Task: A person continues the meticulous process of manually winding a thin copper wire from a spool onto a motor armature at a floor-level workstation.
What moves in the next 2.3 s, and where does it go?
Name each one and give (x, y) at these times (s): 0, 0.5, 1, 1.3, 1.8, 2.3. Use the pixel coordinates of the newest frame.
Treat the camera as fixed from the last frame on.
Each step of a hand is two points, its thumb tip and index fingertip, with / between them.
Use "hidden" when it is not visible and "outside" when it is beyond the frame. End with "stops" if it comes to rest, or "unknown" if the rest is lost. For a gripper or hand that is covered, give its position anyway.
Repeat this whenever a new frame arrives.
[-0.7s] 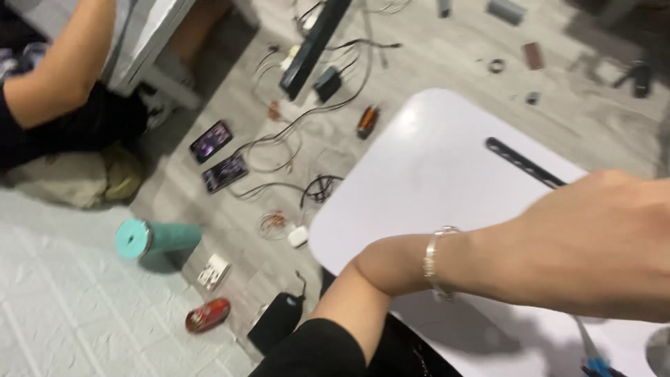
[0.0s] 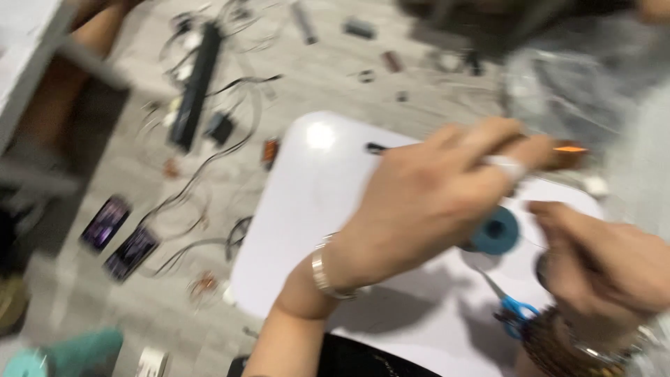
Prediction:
copper-wound motor armature: (565, 156) (417, 163) (418, 202) (422, 220) (430, 227) (427, 225)
thin copper wire: hidden (411, 205) (423, 211) (421, 202) (419, 201) (433, 203)
left hand: (509, 170)/(551, 148) (394, 176)/(397, 158) (395, 208)/(400, 192) (399, 216)/(406, 198) (397, 223)/(408, 212) (400, 225)/(406, 211)
right hand: (555, 216)/(541, 215) (425, 229)/(428, 222) (423, 223)/(421, 198) (419, 213)/(415, 194) (422, 204)/(410, 194) (437, 217)/(429, 195)

